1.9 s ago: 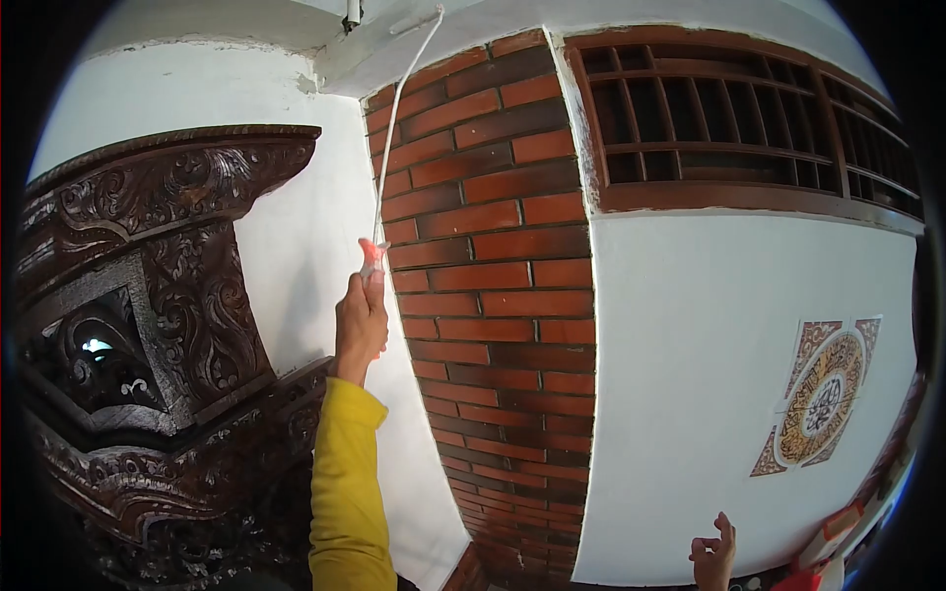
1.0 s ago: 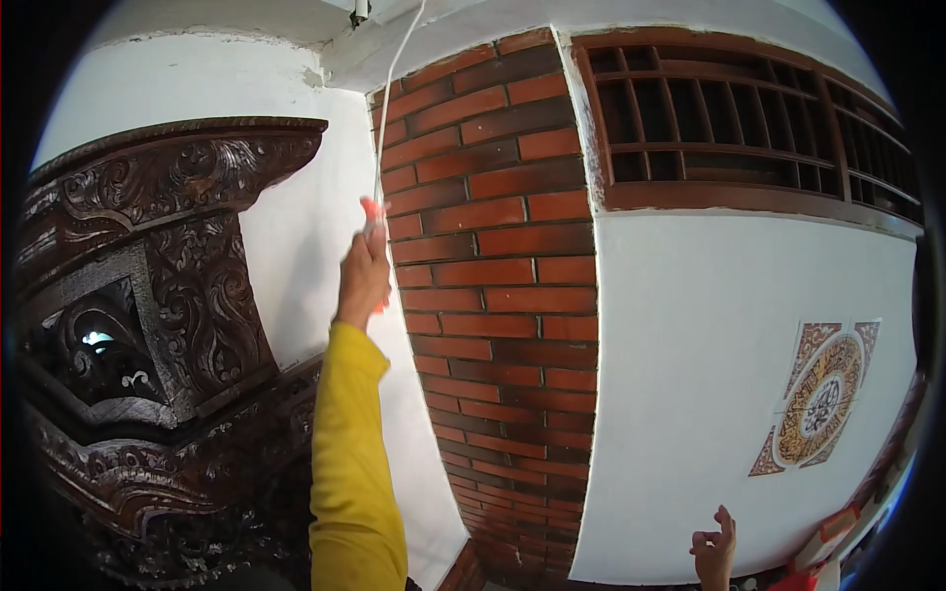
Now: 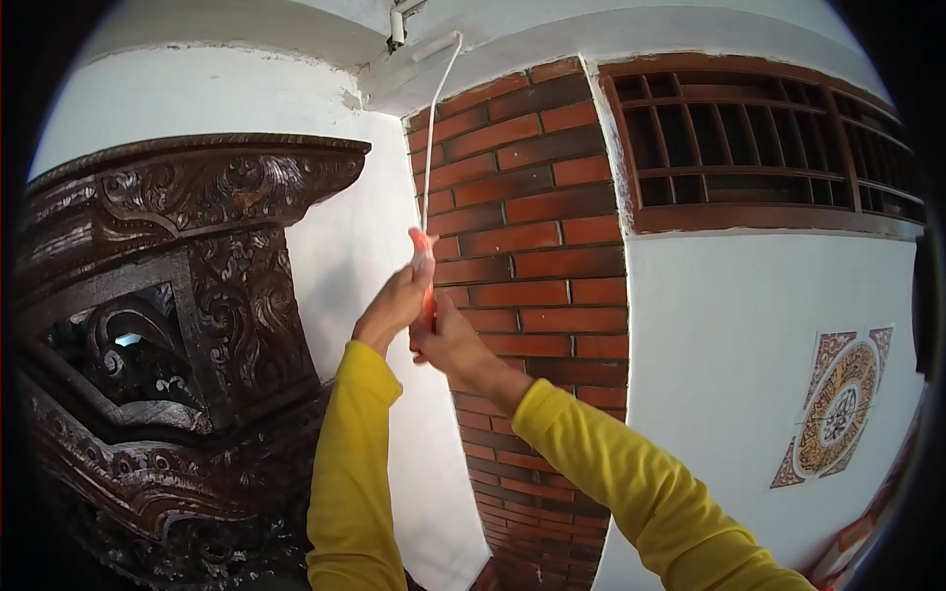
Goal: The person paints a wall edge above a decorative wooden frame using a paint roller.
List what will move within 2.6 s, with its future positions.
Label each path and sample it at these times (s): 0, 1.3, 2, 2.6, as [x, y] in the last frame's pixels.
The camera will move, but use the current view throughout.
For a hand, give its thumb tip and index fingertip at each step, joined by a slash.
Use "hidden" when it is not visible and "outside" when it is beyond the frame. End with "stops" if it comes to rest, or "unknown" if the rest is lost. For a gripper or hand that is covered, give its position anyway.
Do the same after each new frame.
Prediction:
long paint roller with orange handle: [427, 177] [427, 183] [454, 172] [450, 103]
left hand: [429, 255]/[427, 259] [441, 259]/[432, 260] [475, 276]/[482, 254] [469, 149]/[493, 162]
right hand: [411, 321]/[420, 312] [426, 321]/[426, 286] [484, 357]/[503, 291] [488, 218]/[500, 160]

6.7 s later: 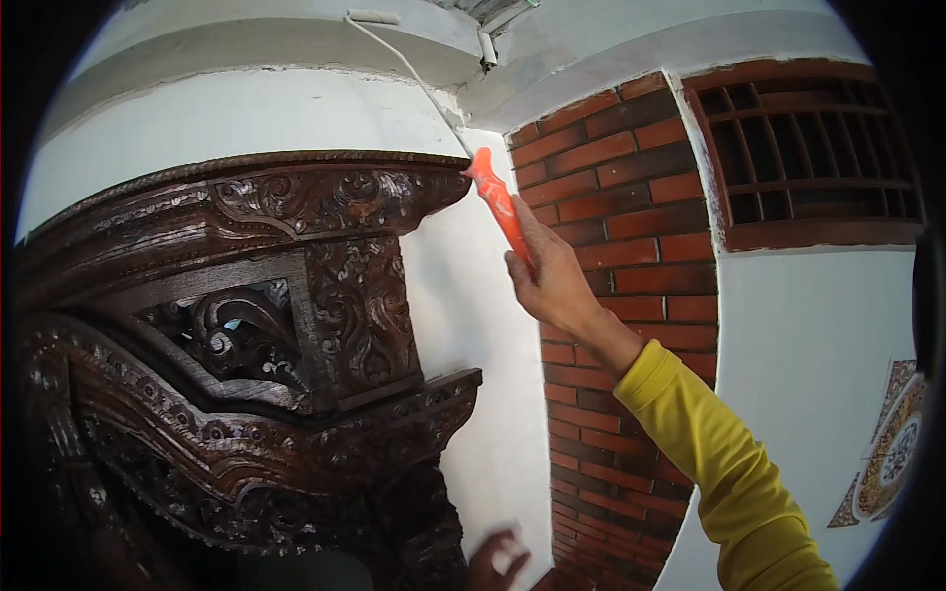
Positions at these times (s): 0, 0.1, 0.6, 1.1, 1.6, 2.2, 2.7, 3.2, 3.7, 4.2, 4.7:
long paint roller with orange handle: [451, 127] [432, 119] [383, 108] [347, 120] [378, 140] [589, 117] [562, 103] [615, 107] [616, 138] [554, 114] [586, 178]
left hand: [522, 559]/[518, 533] [495, 489]/[464, 443] [457, 236]/[410, 193] [431, 284]/[378, 239] [486, 326]/[427, 266] [668, 168]/[676, 164] [628, 124]/[636, 124] [687, 148]/[689, 150] [683, 193]/[647, 157] [612, 129]/[616, 127] [657, 229]/[616, 209]
right hand: [514, 258]/[522, 194] [477, 238]/[490, 178] [399, 255]/[414, 189] [367, 305]/[392, 214] [419, 330]/[438, 249] [668, 185]/[659, 161] [630, 140]/[621, 119] [683, 157]/[677, 143] [683, 203]/[677, 183] [617, 144]/[616, 131] [666, 245]/[653, 252]

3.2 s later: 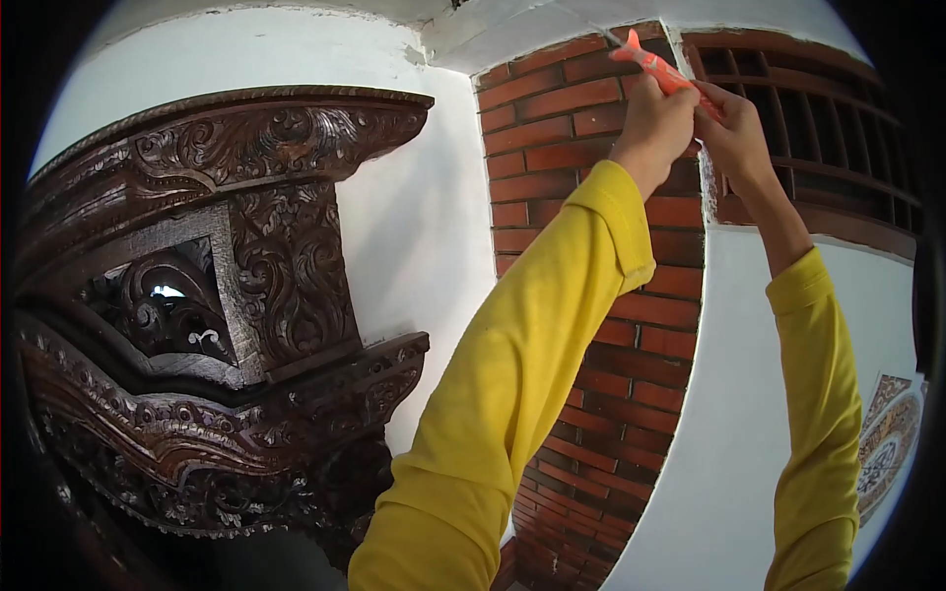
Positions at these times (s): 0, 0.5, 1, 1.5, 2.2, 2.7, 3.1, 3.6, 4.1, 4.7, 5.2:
long paint roller with orange handle: [603, 33] [602, 65] [524, 38] [559, 112] [513, 172] [709, 380] [745, 554] outside outside outside hidden
left hand: [693, 91]/[694, 94] [685, 141]/[640, 95] [596, 60]/[601, 59] [646, 183]/[594, 154] [559, 268]/[536, 222] outside outside outside stops
right hand: [685, 101]/[677, 86] [684, 154]/[676, 130] [601, 79]/[601, 65] [656, 205]/[639, 210] [555, 293]/[542, 291] [688, 575]/[694, 570] outside outside outside outside outside

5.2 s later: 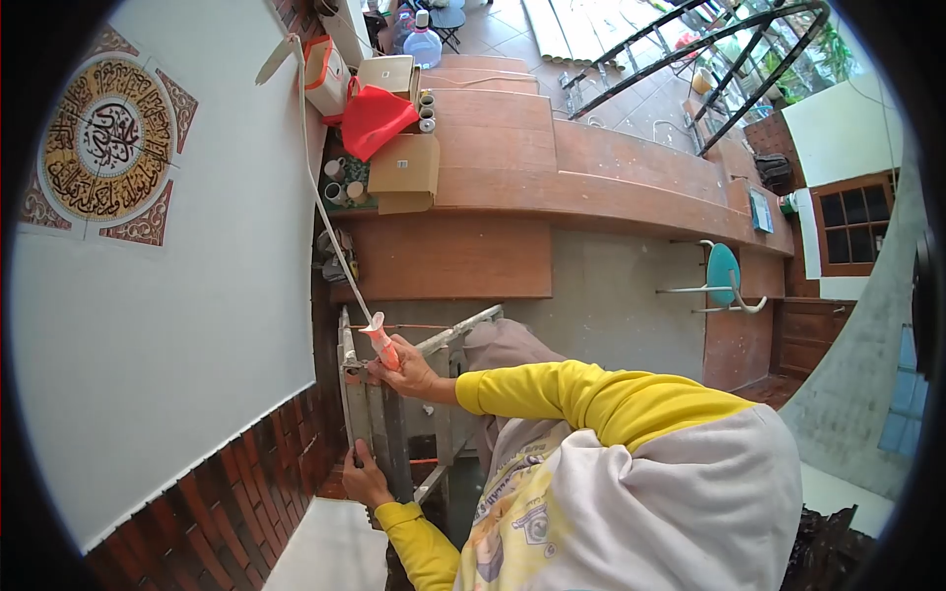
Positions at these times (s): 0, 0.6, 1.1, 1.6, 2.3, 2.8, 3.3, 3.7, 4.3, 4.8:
long paint roller with orange handle: [324, 219] [536, 166] [572, 5] outside [697, 134] [711, 217] [739, 219] [757, 219] [773, 185] [766, 178]
left hand: [360, 441]/[352, 451] [359, 440]/[353, 449] [459, 313]/[447, 327] [506, 154]/[503, 161] [488, 18]/[486, 24] [642, 107]/[639, 109] [636, 111]/[637, 113] [714, 147]/[709, 150] [764, 191]/[757, 190] [765, 180]/[762, 178]
right hand: [370, 365]/[377, 357] [541, 215]/[539, 211] [569, 49]/[574, 54] [593, 36]/[600, 41] [644, 132]/[645, 143] [665, 189]/[666, 201] [703, 185]/[698, 198] [726, 185]/[723, 196] [753, 171]/[749, 176] [754, 187]/[747, 188]

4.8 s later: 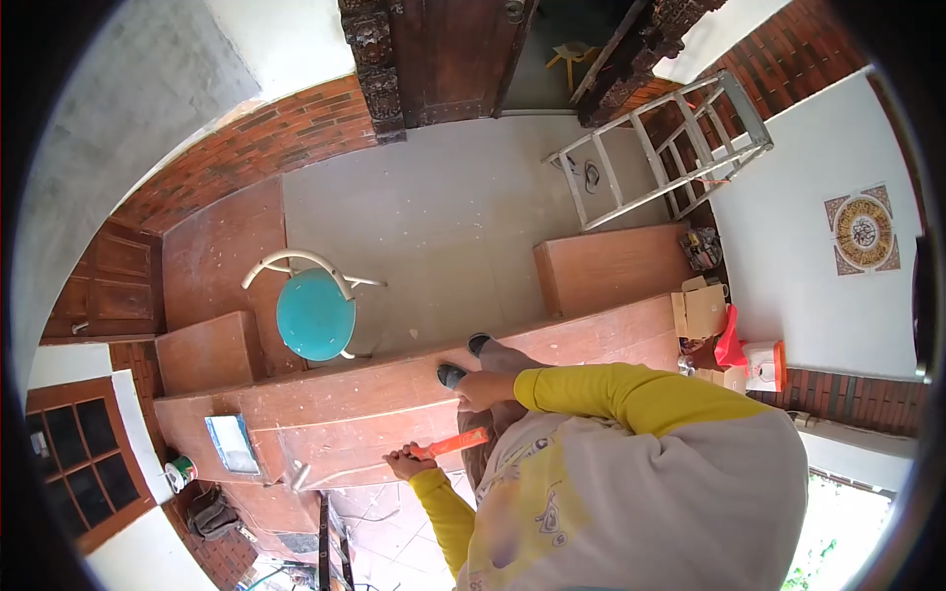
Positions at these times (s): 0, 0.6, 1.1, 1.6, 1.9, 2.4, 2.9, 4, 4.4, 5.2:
long paint roller with orange handle: [381, 462] [390, 484] [416, 504] [401, 497] [395, 471] [373, 434] [386, 417] [296, 437] [255, 464] [204, 448]
chair with round teal seat and white frame: [315, 313] [315, 313] [320, 314] [379, 300] stops
left hand: [380, 457]/[395, 455] [395, 481]/[409, 477] [424, 503]/[432, 496] [410, 494]/[424, 489] [404, 468]/[420, 465] [405, 420]/[422, 413] [426, 410]/[439, 399] [416, 468]/[422, 464] [406, 483]/[414, 478] [327, 473]/[345, 468]
right hand: [459, 409]/[469, 400] [384, 319]/[392, 301] [348, 299]/[354, 282] [420, 256]/[421, 240] [432, 293]/[434, 283] [482, 411]/[479, 404] [493, 399]/[477, 387] [365, 427]/[360, 418] [293, 450]/[291, 439] [212, 435]/[213, 432]

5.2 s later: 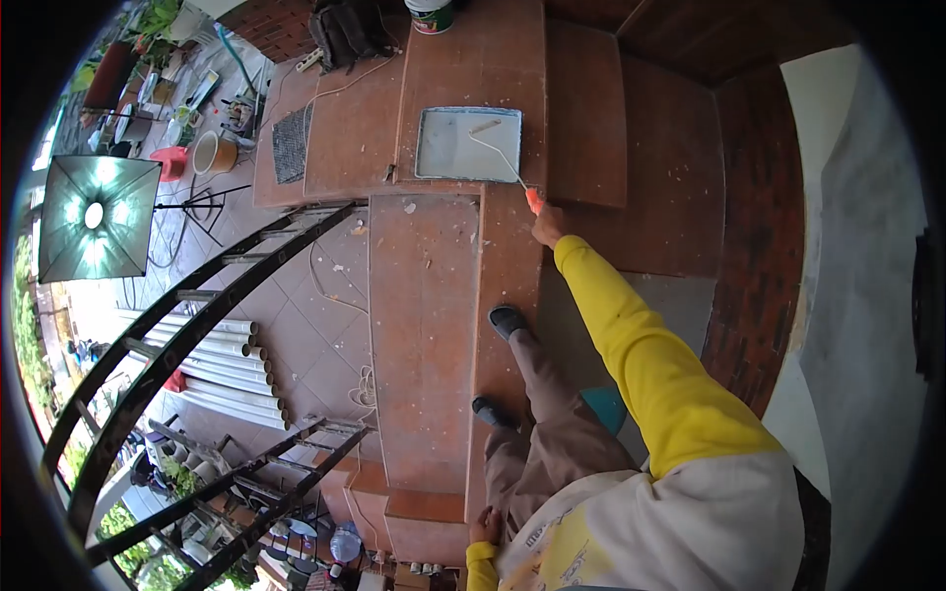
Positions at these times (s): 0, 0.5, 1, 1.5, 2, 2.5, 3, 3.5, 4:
long paint roller with orange handle: [514, 171] [531, 177] [535, 194] [532, 181] [545, 175] [537, 208] [530, 213] [532, 214] [522, 210]
left hand: [497, 510]/[489, 505] [499, 506]/[493, 505] [491, 505]/[487, 503] [495, 504]/[488, 502] [495, 503]/[488, 502] [496, 501]/[490, 500] [517, 410]/[511, 401] [550, 291]/[544, 293] [517, 275]/[532, 283]
right hand: [540, 219]/[541, 212] [559, 228]/[555, 218] [565, 247]/[562, 238] [562, 215]/[563, 215] [575, 194]/[584, 200] [571, 281]/[580, 258] [560, 290]/[570, 276] [556, 286]/[567, 278] [540, 289]/[544, 289]

